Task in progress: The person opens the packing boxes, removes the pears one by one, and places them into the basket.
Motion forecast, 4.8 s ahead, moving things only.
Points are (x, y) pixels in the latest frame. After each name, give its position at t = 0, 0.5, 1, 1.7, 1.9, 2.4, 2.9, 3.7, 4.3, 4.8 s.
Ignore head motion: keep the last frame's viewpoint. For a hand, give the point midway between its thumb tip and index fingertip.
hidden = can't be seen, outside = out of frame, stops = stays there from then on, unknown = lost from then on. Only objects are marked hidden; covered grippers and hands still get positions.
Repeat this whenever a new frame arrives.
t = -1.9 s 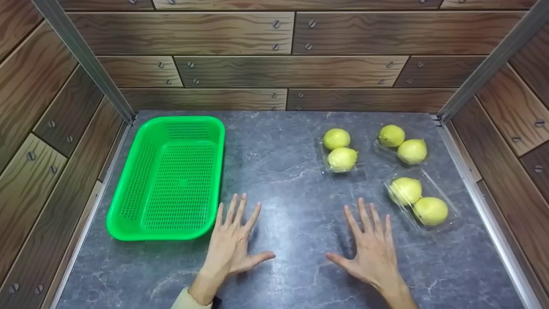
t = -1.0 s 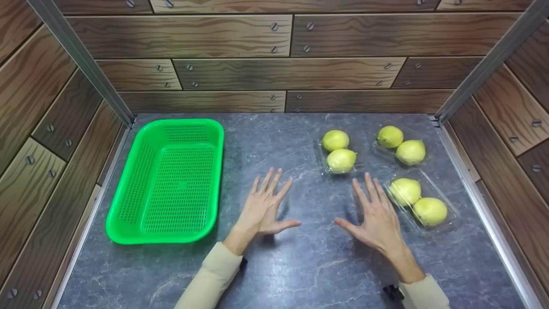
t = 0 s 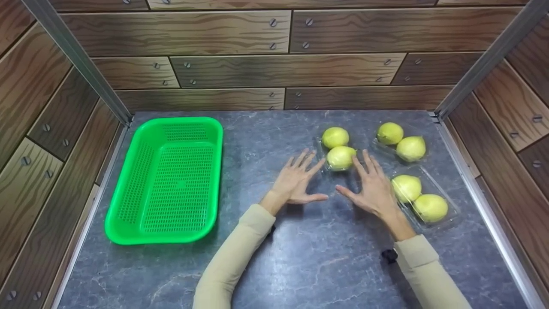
clear plastic clamshell box: (338, 152) (338, 152) (339, 151) (336, 152) (334, 153) (330, 158) (326, 164) (320, 171) stops
round yellow-green pear: (335, 137) (335, 137) (335, 138) (331, 140) (329, 142) (324, 147) (319, 153) (312, 160) stops
larger pointed yellow-green pear: (341, 158) (341, 158) (342, 158) (340, 160) (339, 162) (336, 166) (332, 172) (326, 179) stops
right hand: (351, 175) (352, 173) (350, 174) (348, 175) (347, 177) (345, 183) (343, 189) (340, 192) (337, 189) (335, 188)

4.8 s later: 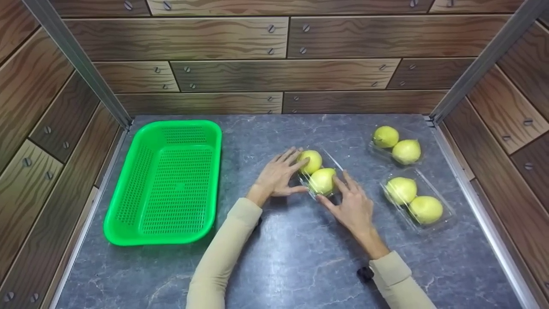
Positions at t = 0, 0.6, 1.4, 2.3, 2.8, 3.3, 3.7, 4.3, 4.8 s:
clear plastic clamshell box: (317, 173) (316, 174) (311, 177) (305, 180) (298, 185) (292, 191) (288, 195) (283, 201) (281, 203)
round yellow-green pear: (310, 162) (307, 163) (300, 167) (293, 175) (286, 181) (280, 185) (276, 188) (272, 191) (272, 193)
larger pointed yellow-green pear: (323, 181) (322, 181) (319, 183) (316, 185) (310, 191) (303, 197) (297, 202) (291, 208) (289, 212)
left hand: (316, 177) (314, 179) (308, 186) (303, 198) (297, 204) (290, 209) (284, 211) (278, 211) (276, 210)
right hand: (332, 190) (332, 190) (332, 190) (331, 192) (326, 197) (320, 204) (315, 210) (310, 217) (307, 222)

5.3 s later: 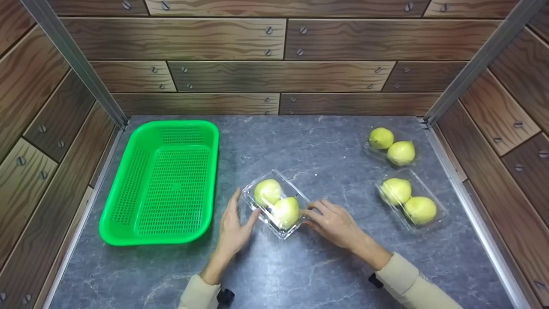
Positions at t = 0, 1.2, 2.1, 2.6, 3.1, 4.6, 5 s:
left hand: (257, 202) (262, 213) (266, 215) stops
right hand: (309, 221) (310, 219) (308, 219) (306, 218) (305, 222) (299, 230) (299, 230)

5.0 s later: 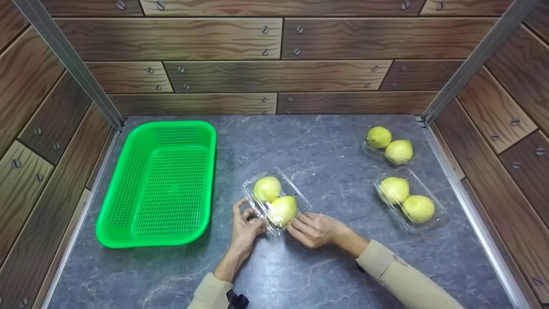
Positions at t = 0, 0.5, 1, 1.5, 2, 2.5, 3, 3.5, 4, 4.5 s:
clear plastic clamshell box: (275, 201) (275, 201) (276, 200) (275, 197) (279, 195) (281, 190) (283, 187) stops
round yellow-green pear: (268, 190) (268, 190) (268, 190) (268, 190) (265, 194) (263, 196) (263, 195) (263, 195) (264, 196) (264, 200)
left hand: (266, 212) (266, 212) (266, 214) (267, 214) (268, 217) (268, 220) (250, 207) (251, 199) (254, 200) (256, 209)

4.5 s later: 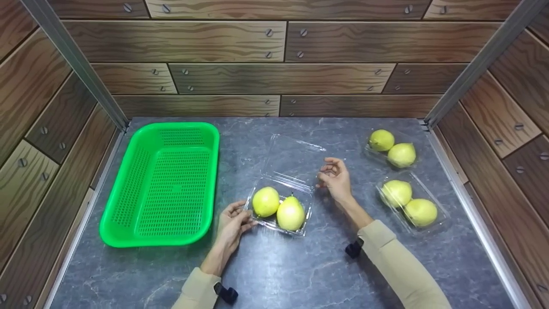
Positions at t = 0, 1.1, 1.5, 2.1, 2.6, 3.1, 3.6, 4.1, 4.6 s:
left hand: (258, 210) (260, 216) (260, 216) (260, 217) (260, 217) (260, 217) (260, 217) (259, 210) (274, 206)
right hand: (328, 172) (315, 166) (312, 166) (314, 174) (319, 187) (317, 200) (313, 204) stops

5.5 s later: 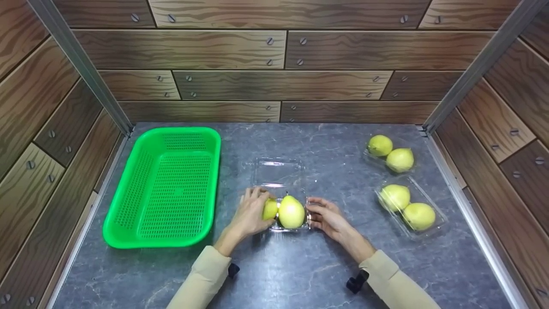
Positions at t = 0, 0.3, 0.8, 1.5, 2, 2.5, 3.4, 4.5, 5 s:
round yellow-green pear: (268, 209) (269, 209) (269, 208) (268, 207) (262, 203) (240, 200) (179, 196) (160, 207) (159, 212)
left hand: (283, 213) (283, 214) (282, 214) (282, 212) (277, 209) (257, 204) (199, 203) (178, 210) (178, 215)

